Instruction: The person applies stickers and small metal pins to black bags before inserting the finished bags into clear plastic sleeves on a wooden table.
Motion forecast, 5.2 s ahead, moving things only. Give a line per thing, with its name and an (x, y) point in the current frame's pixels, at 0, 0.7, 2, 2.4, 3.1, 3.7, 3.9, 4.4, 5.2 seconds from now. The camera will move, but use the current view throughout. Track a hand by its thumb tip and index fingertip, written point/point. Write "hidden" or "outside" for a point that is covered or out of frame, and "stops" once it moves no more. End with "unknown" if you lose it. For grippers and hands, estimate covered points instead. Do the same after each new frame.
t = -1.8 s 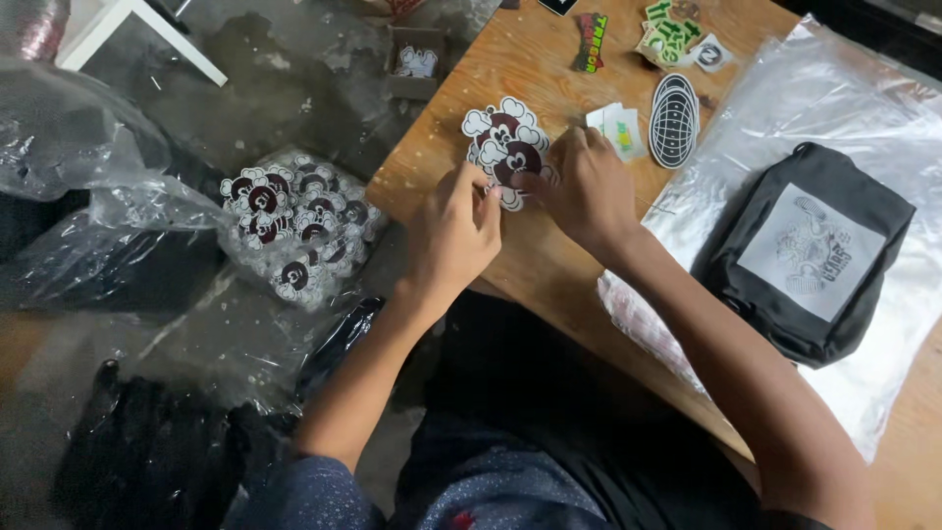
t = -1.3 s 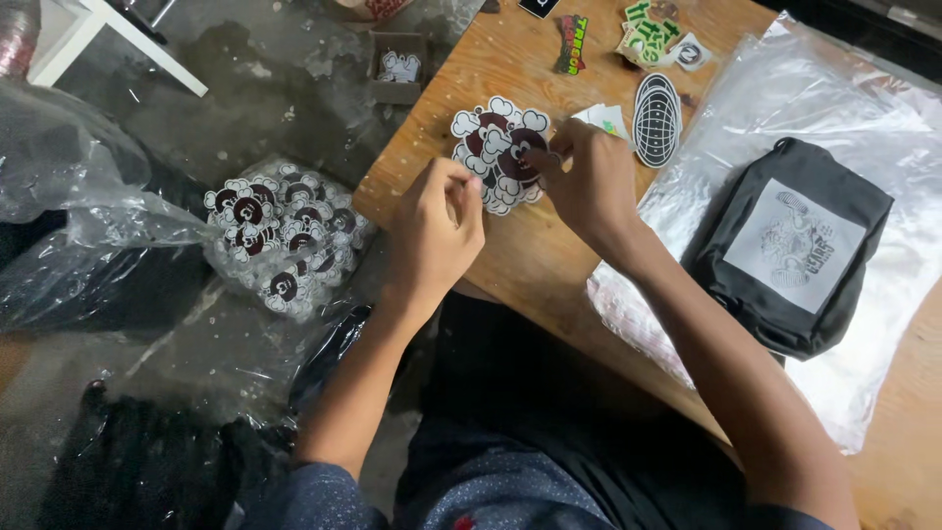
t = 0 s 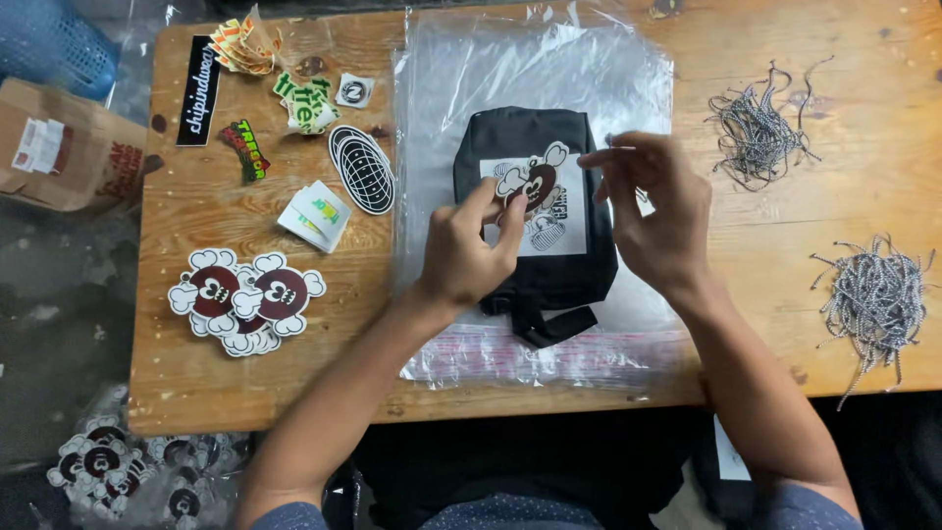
maroon skull-and-crossbones tag: (536, 183) (544, 203) (565, 221) (667, 184) (596, 260) (573, 250) (581, 260) (568, 241) (568, 244)
left hand: (521, 206)/(515, 202) (538, 227)/(536, 211) (538, 237)/(552, 221) (520, 320)/(570, 277) (531, 243)/(498, 260) (512, 237)/(509, 254) (511, 222)/(509, 235) (526, 210)/(525, 217) (538, 218)/(539, 207)
right hand: (610, 164)/(610, 143) (568, 217)/(567, 220) (627, 176)/(605, 176) (693, 156)/(688, 161) (573, 265)/(571, 272) (576, 248)/(551, 239) (585, 241)/(570, 244) (572, 233)/(563, 226) (555, 213)/(549, 201)

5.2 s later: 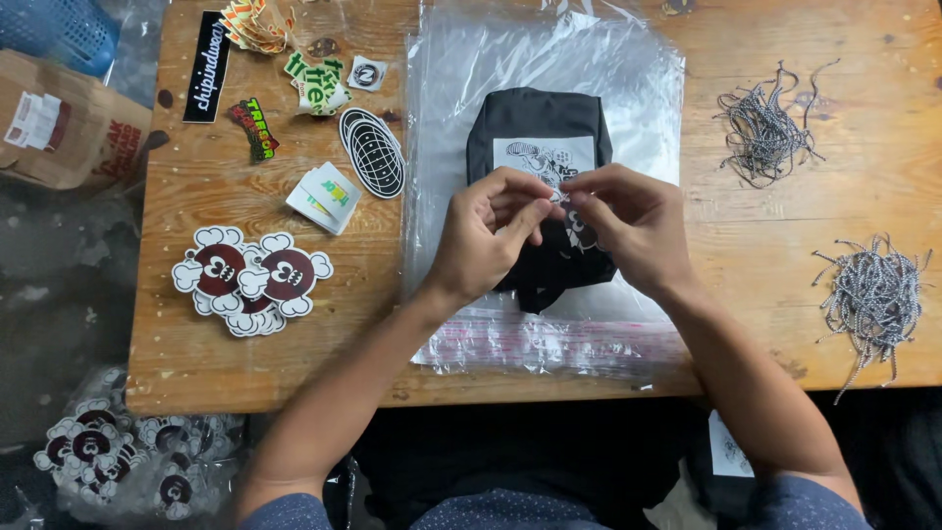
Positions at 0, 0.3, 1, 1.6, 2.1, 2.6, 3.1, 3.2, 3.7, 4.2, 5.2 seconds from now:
maroon skull-and-crossbones tag: (581, 228) (575, 225) (586, 225) (575, 214) (576, 221) (564, 206) (564, 204) (565, 204) (576, 217) (572, 221) (582, 230)
left hand: (554, 200)/(555, 189) (550, 200)/(554, 194) (545, 206)/(549, 202) (541, 212)/(558, 200) (546, 217)/(558, 219) (541, 217)/(549, 225) (548, 217)/(560, 226) (547, 216)/(560, 222) (542, 216)/(551, 224) (542, 222)/(539, 230) (543, 203)/(552, 204)
right hand: (568, 198)/(563, 186) (555, 201)/(559, 192) (552, 210)/(552, 195) (558, 219)/(565, 225) (567, 215)/(560, 220) (558, 224)/(560, 225) (564, 216)/(565, 226) (562, 218)/(562, 227) (557, 220)/(554, 211) (564, 218)/(554, 229) (561, 207)/(552, 205)

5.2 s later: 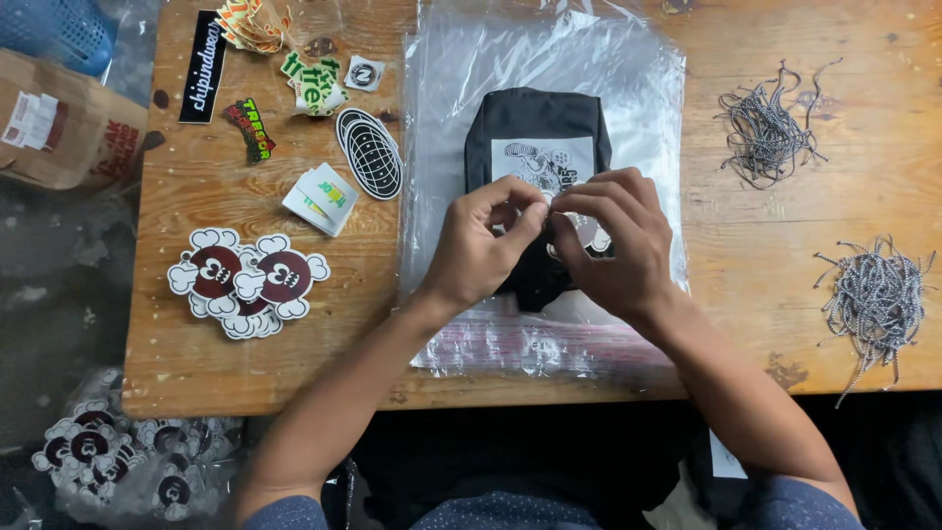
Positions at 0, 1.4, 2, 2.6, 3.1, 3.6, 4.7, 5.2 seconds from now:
maroon skull-and-crossbones tag: (583, 231) (580, 230) (583, 232) (581, 225) (576, 222) (571, 218) (566, 248) (574, 234)
left hand: (543, 203)/(552, 204) (545, 207)/(551, 218) (547, 205)/(558, 216) (551, 211)/(553, 229) (549, 206)/(555, 215) (540, 209)/(545, 211) (528, 216)/(529, 223) (558, 230)/(524, 211)
right hand: (562, 208)/(552, 206) (559, 213)/(553, 210) (560, 215)/(553, 215) (564, 215)/(561, 219) (568, 210)/(563, 206) (570, 212)/(566, 206) (573, 228)/(577, 204) (583, 261)/(580, 209)

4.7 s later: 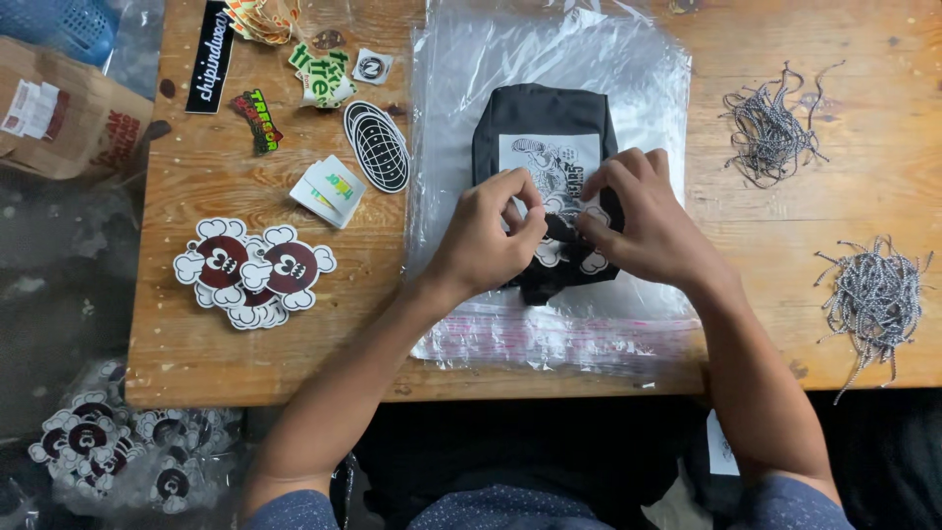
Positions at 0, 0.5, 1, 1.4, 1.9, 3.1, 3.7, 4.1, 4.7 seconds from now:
maroon skull-and-crossbones tag: (571, 243) (580, 229) (579, 194) (575, 191) (564, 206) (544, 211) (580, 246) (699, 352) (731, 396)
black pouch with white printed patch: (548, 184) (545, 188) (543, 191) (543, 192) (541, 193) (537, 191) (570, 206) (686, 316) (715, 373)
left hand: (536, 210)/(537, 217) (566, 224)/(532, 205) (556, 256)/(530, 207) (529, 280)/(524, 205) (545, 281)/(511, 272) (446, 256)/(433, 246) (594, 251)/(541, 259) (633, 407)/(580, 380) (524, 288)/(511, 284)
right hand: (579, 223)/(583, 200) (589, 256)/(586, 205) (596, 194)/(598, 145) (595, 180)/(597, 134) (584, 194)/(578, 151) (564, 180)/(602, 142) (605, 242)/(664, 202) (716, 376)/(749, 346) (762, 422)/(780, 395)

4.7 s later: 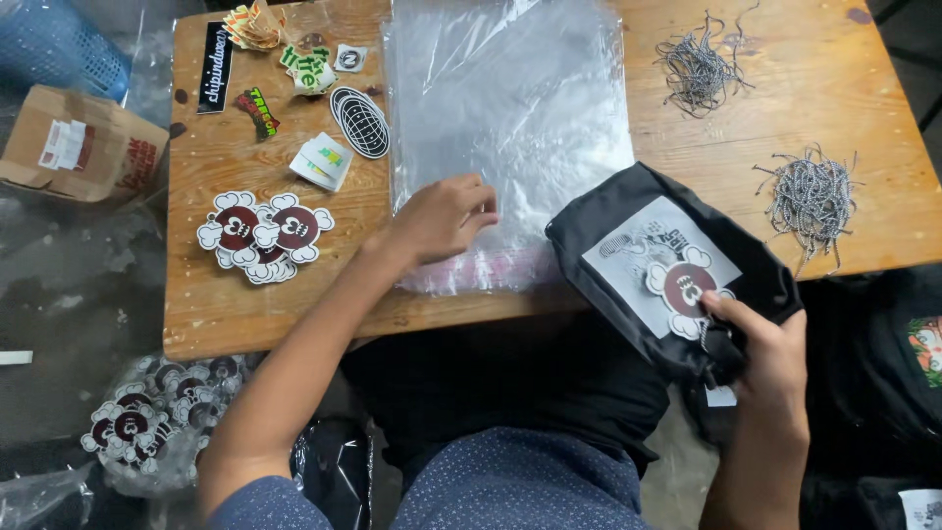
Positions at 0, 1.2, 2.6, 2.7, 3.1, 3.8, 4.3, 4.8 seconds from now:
maroon skull-and-crossbones tag: (687, 290) (643, 295) (552, 111) (552, 115) (533, 130) (515, 122) (526, 100) (526, 123)
black pouch with white printed patch: (670, 271) (626, 282) (551, 102) (552, 106) (536, 107) (534, 103) (545, 87) (540, 102)
left hand: (497, 221)/(485, 219) (537, 199)/(519, 198) (555, 209)/(564, 216) (549, 210)/(558, 214) (491, 242)/(495, 199) (457, 233)/(442, 228) (429, 229)/(435, 223) (422, 269)/(424, 244)
right hand: (705, 294)/(720, 272) (649, 290)/(668, 270) (567, 115)/(589, 126) (537, 113)/(555, 111) (536, 150)/(558, 140) (556, 160)/(586, 171) (573, 127)/(574, 142) (542, 258)/(590, 217)

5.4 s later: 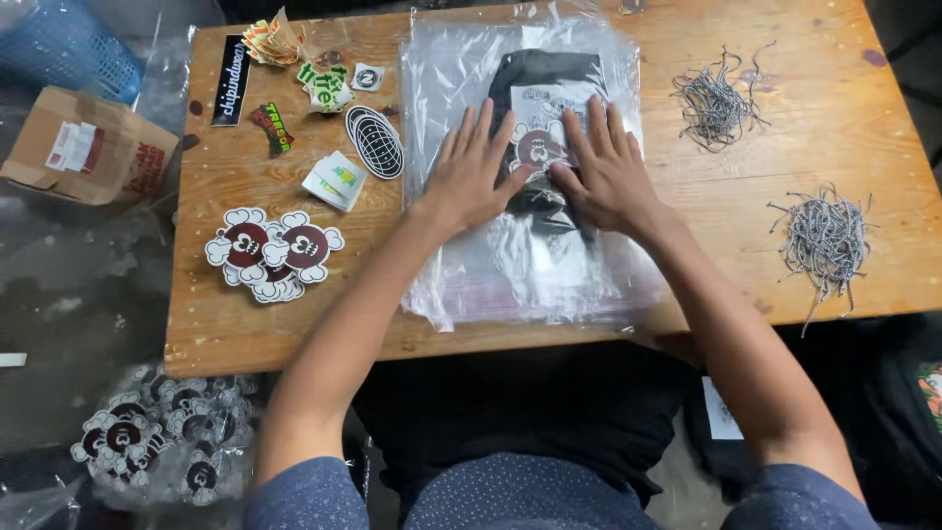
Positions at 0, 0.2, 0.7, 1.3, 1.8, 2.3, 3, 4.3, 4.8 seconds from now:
white sticker with green-yellow logo: (341, 177) (341, 177) (331, 179) (318, 181) (434, 242) (586, 321) (570, 138) stops
left hand: (532, 166)/(510, 110) (528, 170)/(509, 113) (350, 181)/(353, 162) (301, 202)/(307, 188) (534, 265)/(527, 215) (542, 241)/(544, 229) (546, 230)/(557, 224) (406, 309)/(456, 283) (435, 274)/(445, 251)
right hand: (552, 164)/(568, 108) (556, 164)/(568, 114) (419, 170)/(413, 137) (343, 187)/(345, 193) (588, 183)/(575, 184) (619, 353)/(605, 325) (562, 191)/(570, 152) (669, 305)/(666, 305) (670, 301)/(664, 265)

